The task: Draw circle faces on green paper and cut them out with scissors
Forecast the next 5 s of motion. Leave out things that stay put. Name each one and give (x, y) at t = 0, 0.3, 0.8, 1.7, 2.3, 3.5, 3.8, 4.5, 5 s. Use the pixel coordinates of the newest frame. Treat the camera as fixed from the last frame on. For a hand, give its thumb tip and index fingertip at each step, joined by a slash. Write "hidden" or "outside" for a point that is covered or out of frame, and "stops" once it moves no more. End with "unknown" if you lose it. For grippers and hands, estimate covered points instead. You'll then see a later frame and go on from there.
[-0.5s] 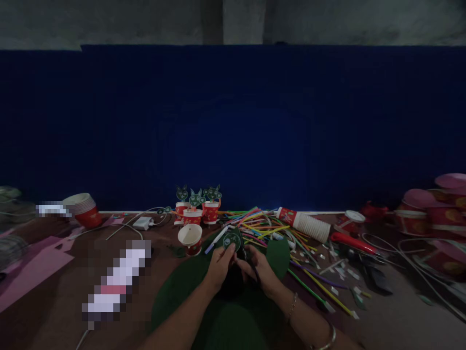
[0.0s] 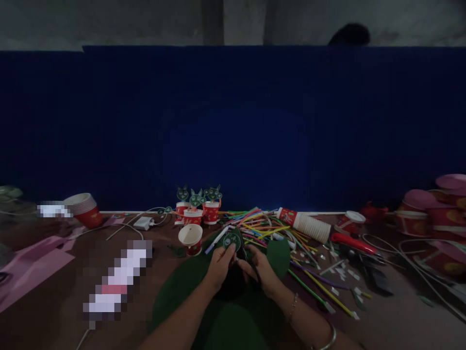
left hand: (236, 244)/(233, 262) (235, 244)/(232, 261) (235, 245)/(229, 262) (233, 243)/(233, 257) (233, 244)/(230, 258) (231, 241)/(228, 253) (229, 240)/(228, 251) (234, 242)/(230, 256) (233, 241)/(232, 254)
right hand: (237, 260)/(239, 252) (236, 260)/(239, 250) (236, 262)/(239, 250) (237, 261)/(239, 252) (237, 261)/(239, 251) (236, 258)/(240, 250) (237, 259)/(240, 244) (236, 262)/(240, 266) (236, 262)/(241, 266)

